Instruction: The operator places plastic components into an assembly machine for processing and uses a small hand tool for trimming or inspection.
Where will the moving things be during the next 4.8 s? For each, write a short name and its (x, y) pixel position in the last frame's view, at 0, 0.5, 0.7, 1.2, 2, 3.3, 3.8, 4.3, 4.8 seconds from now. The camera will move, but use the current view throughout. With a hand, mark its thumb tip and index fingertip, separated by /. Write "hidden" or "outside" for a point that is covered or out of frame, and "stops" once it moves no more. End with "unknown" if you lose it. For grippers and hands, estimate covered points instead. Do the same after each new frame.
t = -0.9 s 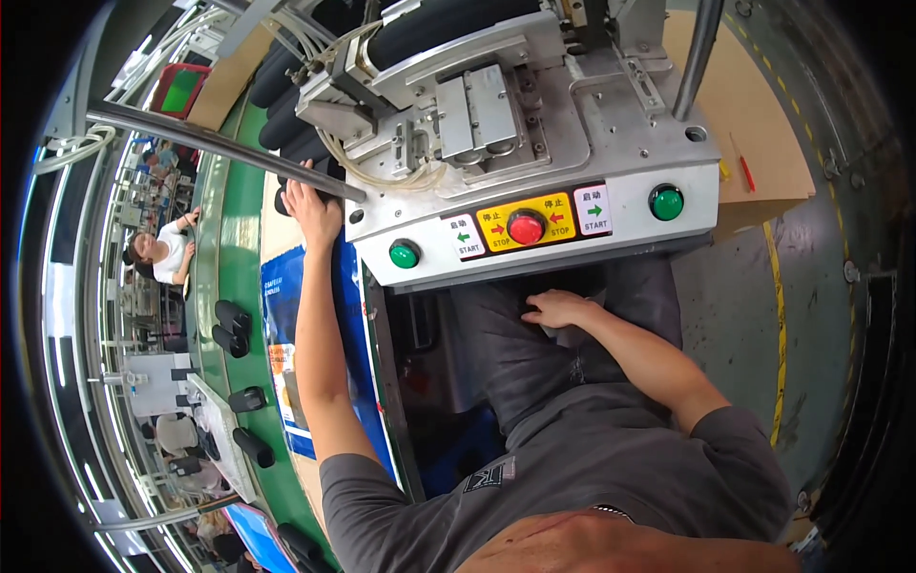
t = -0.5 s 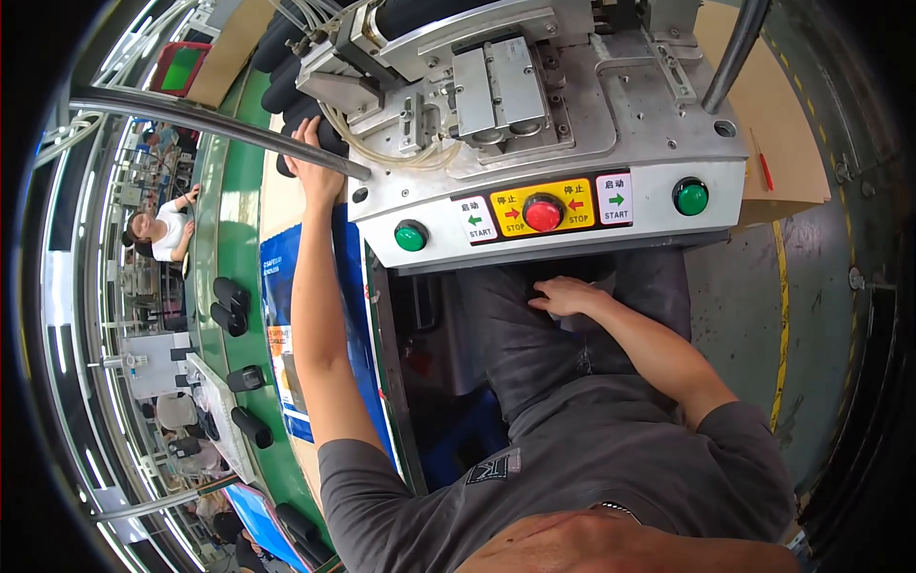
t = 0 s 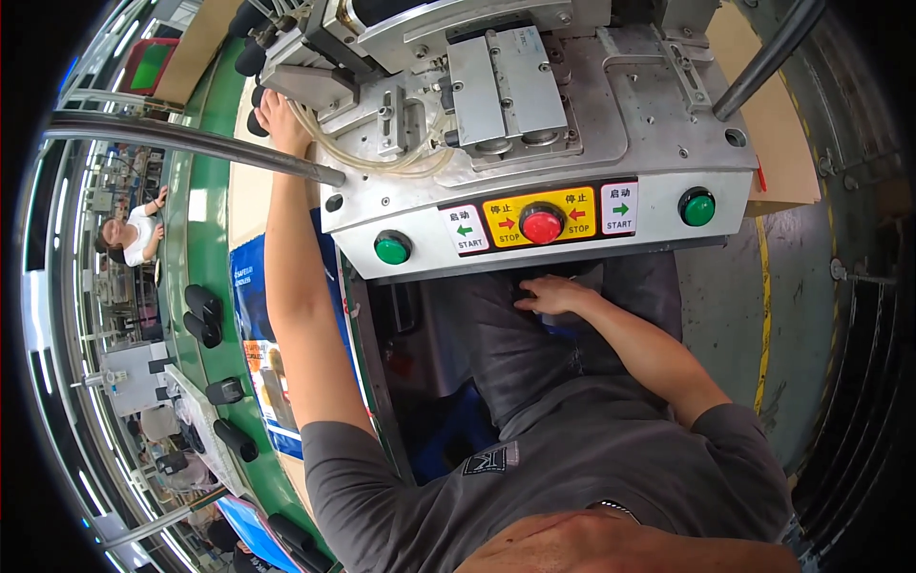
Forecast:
black fabric-covered sleeve: (263, 122) (263, 94) (275, 81) stops
black fabric-covered sleeve: (202, 329) (202, 329) (202, 329) (202, 329) (200, 329) (454, 315) (526, 324) (700, 257) outside
black fabric-covered sleeve: (394, 7) (394, 7) (394, 7) (394, 7) (394, 7) (394, 7) (394, 7) outside (524, 342)
left hand: (307, 102)/(287, 81) (306, 74)/(280, 60) (322, 57)/(294, 41) (313, 110)/(276, 96) (226, 304)/(215, 317) (452, 361)/(449, 284) (487, 344)/(467, 253) outside (500, 353)/(512, 309)
right hand: (519, 306)/(525, 291) (521, 309)/(529, 296) (523, 303)/(535, 294) (516, 297)/(524, 279) (537, 285)/(539, 273) (498, 375)/(475, 299) (534, 379)/(513, 286) (726, 310)/(663, 240) outside

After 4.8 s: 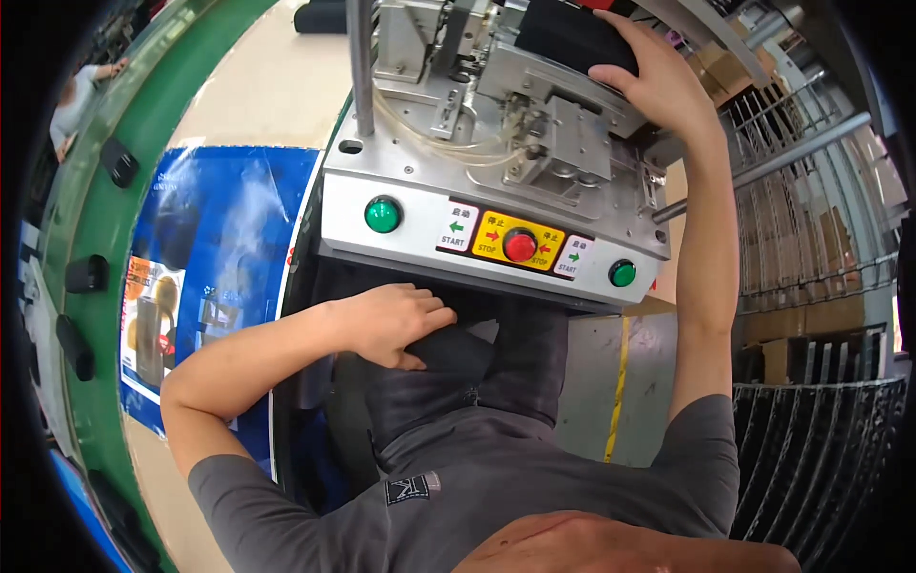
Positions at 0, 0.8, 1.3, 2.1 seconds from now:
black fabric-covered sleeve: (575, 39) (552, 36) (563, 42) hidden
black fabric-covered sleeve: (447, 351) (455, 340) (439, 340) (405, 279)
left hand: (417, 359)/(444, 318) (421, 350)/(439, 309) (423, 352)/(445, 312) (386, 311)/(390, 245)
right hand: (603, 68)/(603, 15) (578, 60)/(563, 21) (576, 62)/(564, 25) (630, 264)/(643, 237)

